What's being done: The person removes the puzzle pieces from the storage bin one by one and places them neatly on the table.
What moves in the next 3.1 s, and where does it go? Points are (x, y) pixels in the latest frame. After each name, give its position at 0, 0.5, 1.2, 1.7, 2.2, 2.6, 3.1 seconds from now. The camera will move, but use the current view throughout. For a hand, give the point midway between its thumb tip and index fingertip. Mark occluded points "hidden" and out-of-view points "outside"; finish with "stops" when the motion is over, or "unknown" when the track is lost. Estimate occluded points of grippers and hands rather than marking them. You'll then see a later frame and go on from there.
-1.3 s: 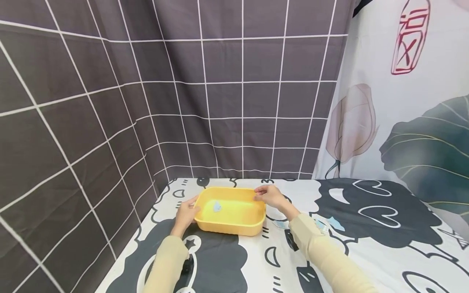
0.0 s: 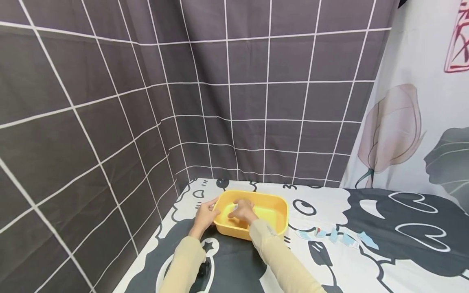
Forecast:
light blue puzzle piece: (235, 212) (233, 214) (236, 215) (243, 219) (252, 211) (266, 204) (314, 208)
right hand: (234, 211) (235, 216) (238, 221) (245, 223) (254, 214) (269, 206) (314, 210)

